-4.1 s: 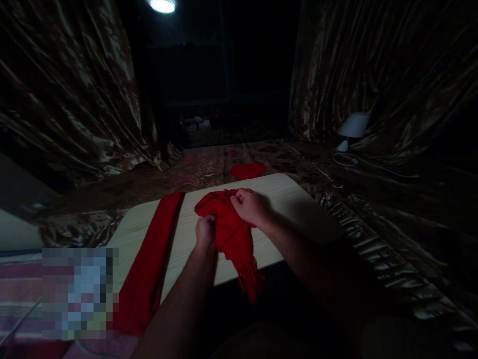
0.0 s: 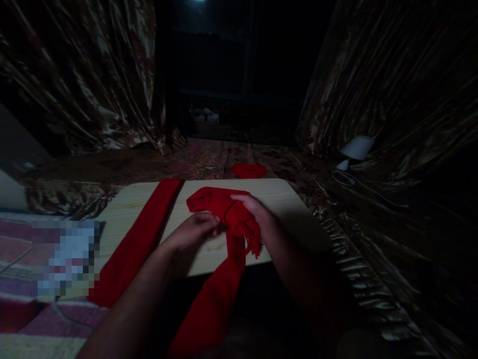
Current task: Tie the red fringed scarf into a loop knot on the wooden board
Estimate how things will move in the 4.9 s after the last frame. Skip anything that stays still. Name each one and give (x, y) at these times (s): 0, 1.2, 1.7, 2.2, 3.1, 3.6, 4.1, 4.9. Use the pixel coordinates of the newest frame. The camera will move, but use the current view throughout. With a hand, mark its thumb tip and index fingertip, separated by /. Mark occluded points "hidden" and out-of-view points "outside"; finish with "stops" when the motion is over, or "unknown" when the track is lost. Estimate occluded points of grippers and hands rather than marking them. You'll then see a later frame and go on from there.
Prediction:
red fringed scarf: (231, 217) (240, 225) (241, 219) (241, 222) (238, 218) (236, 218) (232, 217) (236, 212)
left hand: (217, 225)/(211, 228) (234, 215)/(236, 204) (238, 218)/(235, 200) (235, 212)/(227, 197) (239, 193)/(242, 197) (238, 210)/(236, 208) (236, 208)/(234, 203) (232, 219)/(236, 207)

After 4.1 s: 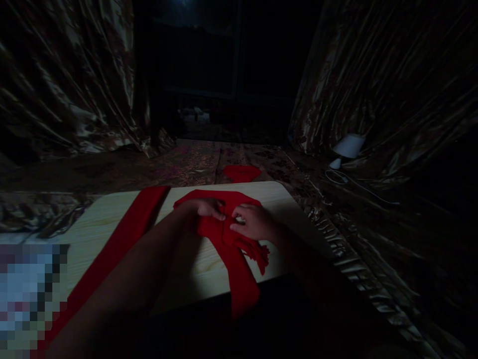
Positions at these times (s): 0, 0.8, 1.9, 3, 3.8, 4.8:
red fringed scarf: (224, 229) (227, 224) (228, 226) (232, 228) stops
left hand: (228, 219)/(226, 212) (223, 232)/(228, 217) (223, 228)/(226, 213) (223, 240)/(233, 221) (223, 235)/(228, 213) (225, 231)/(225, 212)
right hand: (232, 225)/(234, 220) (217, 273)/(225, 260) (232, 251)/(233, 252) (258, 277)/(273, 292) (310, 235)/(296, 239) (253, 256)/(257, 259)

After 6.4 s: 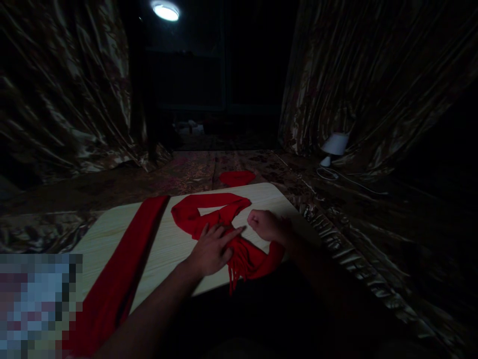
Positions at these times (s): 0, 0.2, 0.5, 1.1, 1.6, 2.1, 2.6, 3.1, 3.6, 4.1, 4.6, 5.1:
red fringed scarf: (224, 221) (224, 219) (225, 220) (231, 226) (223, 230) (221, 230) (219, 230) (221, 229) (219, 223) stops
left hand: (230, 248)/(239, 232) (229, 250)/(244, 235) (230, 252)/(243, 234) (228, 226)/(230, 212) (200, 207)/(195, 195) (185, 198)/(185, 199) (197, 199)/(194, 190) (213, 215)/(210, 203) (234, 258)/(241, 236) (224, 252)/(233, 238) (218, 257)/(231, 230) (215, 252)/(229, 230)
right hand: (250, 220)/(248, 222) (243, 199)/(247, 200) (240, 193)/(236, 190) (238, 190)/(237, 189) (238, 194)/(236, 186) (237, 193)/(233, 187) (223, 194)/(224, 187) (228, 203)/(230, 198) (265, 270)/(261, 259) (256, 246)/(256, 250) (249, 248)/(251, 238) (237, 249)/(234, 247)

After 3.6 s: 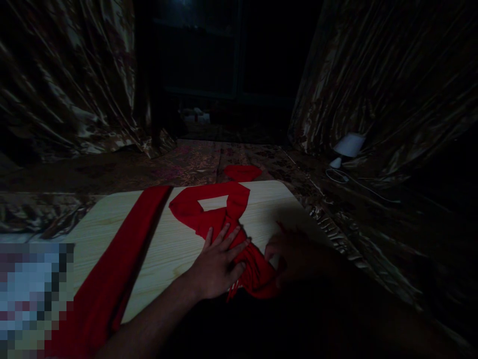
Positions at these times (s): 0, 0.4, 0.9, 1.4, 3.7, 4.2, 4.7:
left hand: (240, 262)/(250, 239) (229, 254)/(239, 239) (223, 259)/(239, 230) (219, 253)/(236, 230) (224, 221)/(228, 214) unknown
right hand: (275, 280)/(270, 266) (266, 251)/(265, 256) (258, 252)/(260, 241) (245, 253)/(241, 249) (229, 253)/(232, 244) (241, 244)/(236, 245) (241, 271)/(243, 264)

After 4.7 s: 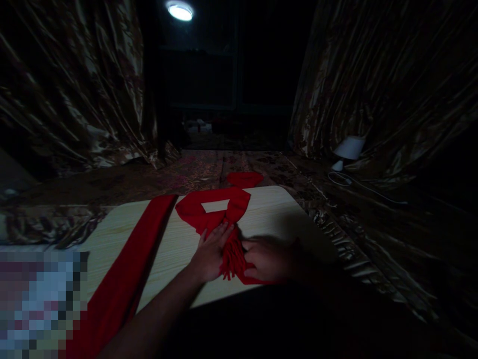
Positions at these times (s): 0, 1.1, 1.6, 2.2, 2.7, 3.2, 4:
left hand: (233, 254)/(233, 227) (229, 265)/(236, 231) (226, 269)/(240, 238) (228, 269)/(241, 239) (220, 253)/(234, 237) (229, 261)/(243, 245) unknown
right hand: (245, 276)/(246, 269) (262, 262)/(258, 247) (273, 241)/(265, 240) (277, 231)/(266, 219) (277, 218)/(269, 216) (273, 226)/(267, 228) (246, 235)/(246, 237)

